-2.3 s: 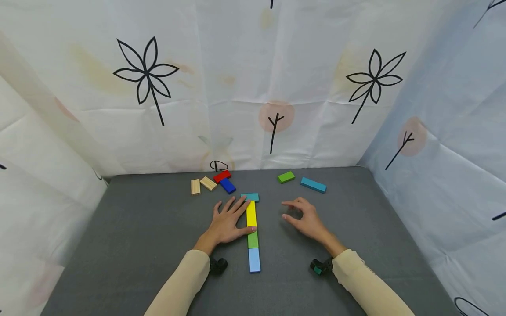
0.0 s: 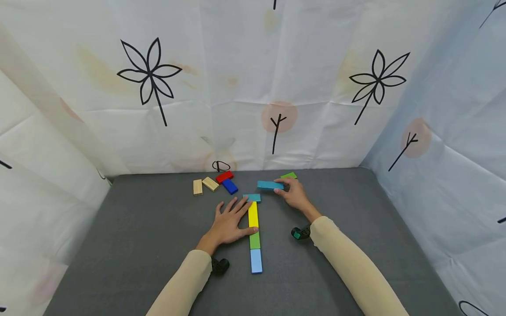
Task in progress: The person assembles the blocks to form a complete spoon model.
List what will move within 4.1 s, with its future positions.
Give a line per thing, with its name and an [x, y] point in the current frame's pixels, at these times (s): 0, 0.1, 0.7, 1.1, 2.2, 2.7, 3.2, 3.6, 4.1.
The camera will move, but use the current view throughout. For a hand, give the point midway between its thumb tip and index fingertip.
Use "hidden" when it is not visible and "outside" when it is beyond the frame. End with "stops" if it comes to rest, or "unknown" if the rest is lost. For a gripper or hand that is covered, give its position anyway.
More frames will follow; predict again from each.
long teal block: [270, 185] [265, 187] [252, 190] stops
small green block: [289, 176] [289, 176] [289, 176] [289, 176] [289, 176] [289, 177] [289, 177] [274, 178] [265, 179]
right hand: [274, 187] [268, 187] [255, 189] [257, 188] [274, 177] [288, 175] [287, 177] [274, 178] [264, 179]

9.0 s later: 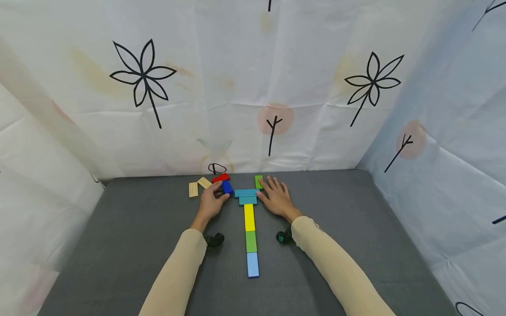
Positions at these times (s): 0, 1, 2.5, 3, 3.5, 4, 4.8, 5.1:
plain wooden block: [193, 190] [193, 190] [193, 190] [193, 190] [193, 189] [193, 189] [226, 183] [242, 182]
left hand: [223, 189] [228, 183] [229, 184] [220, 182] [193, 187] [193, 190] [222, 184] [239, 183]

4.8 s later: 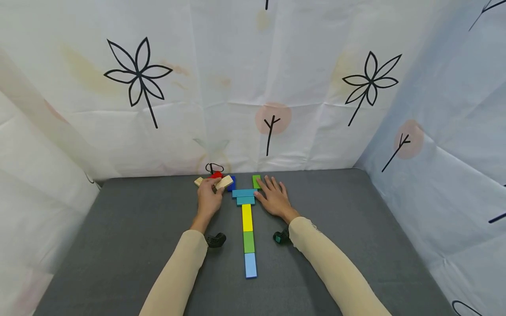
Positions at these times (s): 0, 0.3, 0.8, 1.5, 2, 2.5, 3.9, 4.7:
plain wooden block: [224, 183] [240, 182] [245, 184] stops
plain wooden block: [199, 182] [199, 182] [199, 182] [199, 182] [199, 182] [203, 184] [199, 185] [241, 175]
left hand: [220, 184] [236, 183] [241, 185] [241, 187] [228, 182] [202, 182] [196, 188] [235, 176]

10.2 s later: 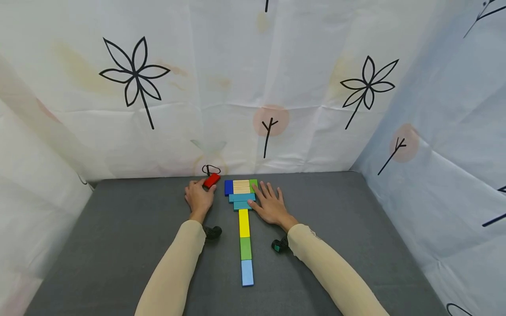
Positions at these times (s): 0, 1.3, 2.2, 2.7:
red block: [211, 181] [239, 176] [243, 176] [244, 176]
left hand: [208, 182] [234, 175] [236, 177] [239, 180]

